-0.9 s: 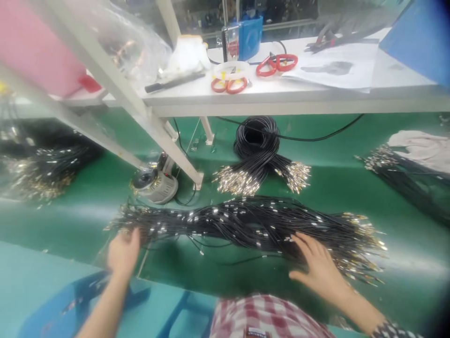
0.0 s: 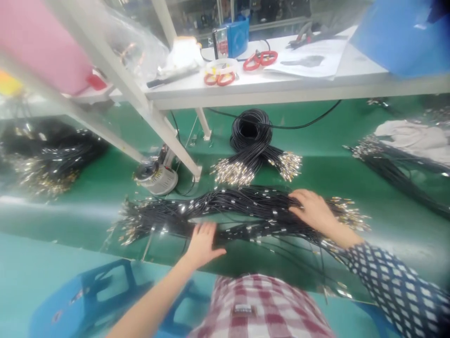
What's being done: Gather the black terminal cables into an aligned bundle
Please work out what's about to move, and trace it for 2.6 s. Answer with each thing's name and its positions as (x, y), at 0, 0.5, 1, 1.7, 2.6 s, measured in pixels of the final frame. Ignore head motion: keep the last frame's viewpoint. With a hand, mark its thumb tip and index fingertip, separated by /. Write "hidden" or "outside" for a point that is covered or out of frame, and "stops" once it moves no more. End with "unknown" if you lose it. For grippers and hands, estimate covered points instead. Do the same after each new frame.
bundle of black cables with gold terminals: (243, 208) (256, 208) (256, 207) (249, 207) (247, 214)
left hand: (225, 248)/(218, 226) (242, 275)/(243, 250) (178, 256)/(191, 229) (176, 252)/(169, 249) (196, 201)/(197, 205)
right hand: (290, 209)/(286, 200) (269, 264)/(261, 248) (279, 267)/(270, 260) (272, 225)/(276, 224) (240, 251)/(230, 243)

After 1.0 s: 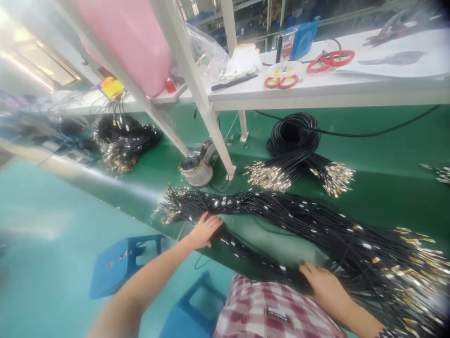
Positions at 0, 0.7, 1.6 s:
left hand: (209, 243)/(222, 222) (207, 239)/(202, 235) (233, 197)/(234, 200)
right hand: (313, 288)/(302, 277) (318, 239)/(323, 239) (279, 256)/(266, 245)

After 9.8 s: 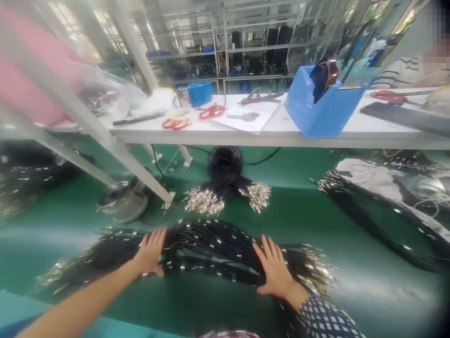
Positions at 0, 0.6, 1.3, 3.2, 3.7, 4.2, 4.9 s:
bundle of black cables with gold terminals: (211, 246) (263, 257) (251, 261) (223, 300) (248, 296) (231, 302) (236, 245)
left hand: (162, 274)/(167, 233) (217, 268)/(215, 239) (186, 301)/(187, 285) unknown
right hand: (264, 292)/(256, 244) (331, 292)/(318, 264) (254, 296)/(246, 279) outside/(333, 328) unknown

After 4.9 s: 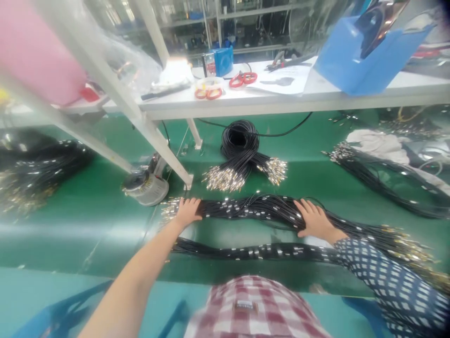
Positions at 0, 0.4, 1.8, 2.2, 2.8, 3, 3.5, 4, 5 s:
bundle of black cables with gold terminals: (264, 211) (262, 207) (276, 254) (283, 256) (278, 250) (277, 202) (274, 212) (268, 219) (281, 222)
left hand: (200, 218)/(202, 202) (192, 207)/(198, 204) (167, 248)/(171, 239) (200, 263)/(200, 247) (201, 259)/(200, 246) (217, 234)/(214, 221) (224, 224)/(229, 214) (206, 234)/(204, 212) (225, 242)/(234, 212)
right hand: (300, 232)/(296, 202) (343, 235)/(343, 223) unknown

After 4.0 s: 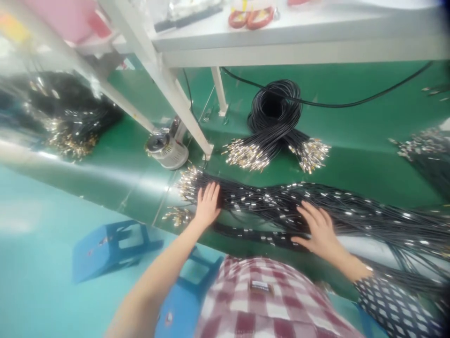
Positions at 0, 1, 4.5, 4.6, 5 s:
bundle of black cables with gold terminals: (288, 208) (303, 215) (302, 252) (295, 253) (265, 248)
left hand: (219, 207)/(220, 186) (236, 218)/(251, 193) (259, 255)/(257, 239) (240, 248)/(235, 239) (205, 236)/(205, 237)
right hand: (294, 231)/(298, 208) (292, 229)/(286, 221) unknown

